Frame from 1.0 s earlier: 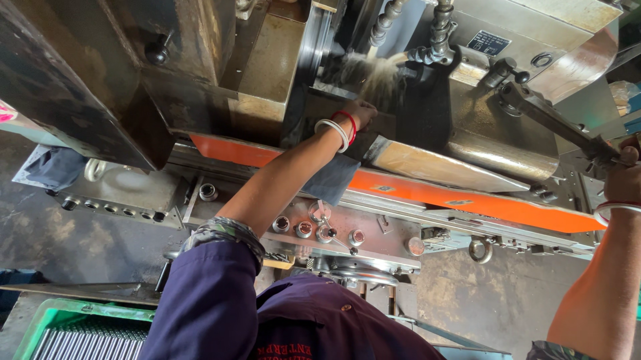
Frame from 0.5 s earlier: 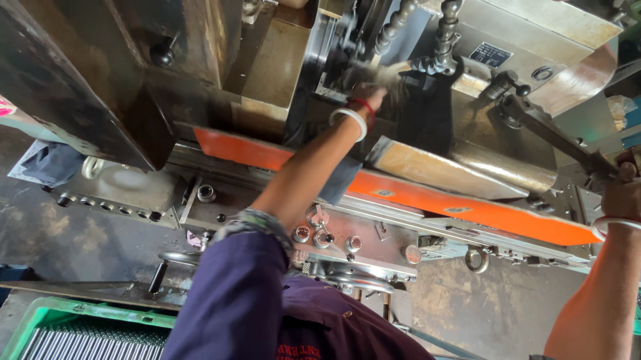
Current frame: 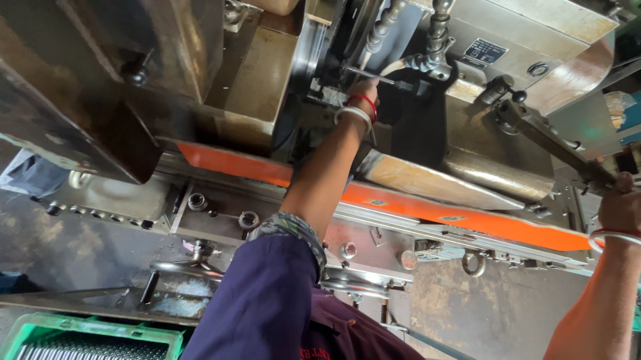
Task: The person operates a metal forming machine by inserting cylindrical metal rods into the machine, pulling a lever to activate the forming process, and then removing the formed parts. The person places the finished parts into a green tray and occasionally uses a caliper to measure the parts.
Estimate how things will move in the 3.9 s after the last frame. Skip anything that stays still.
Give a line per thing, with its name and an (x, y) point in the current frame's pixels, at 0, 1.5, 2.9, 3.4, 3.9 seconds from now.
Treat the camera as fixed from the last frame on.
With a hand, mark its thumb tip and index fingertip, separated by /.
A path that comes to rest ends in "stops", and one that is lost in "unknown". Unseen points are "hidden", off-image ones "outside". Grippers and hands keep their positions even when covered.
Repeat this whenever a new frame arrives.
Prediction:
left hand: (382, 61)/(383, 78) (354, 45)/(363, 54) (349, 61)/(348, 59) (345, 60)/(352, 60) (345, 57)/(348, 54)
right hand: (626, 171)/(624, 188) (624, 187)/(619, 204) (622, 203)/(618, 220) (618, 201)/(618, 222) (620, 195)/(629, 209)

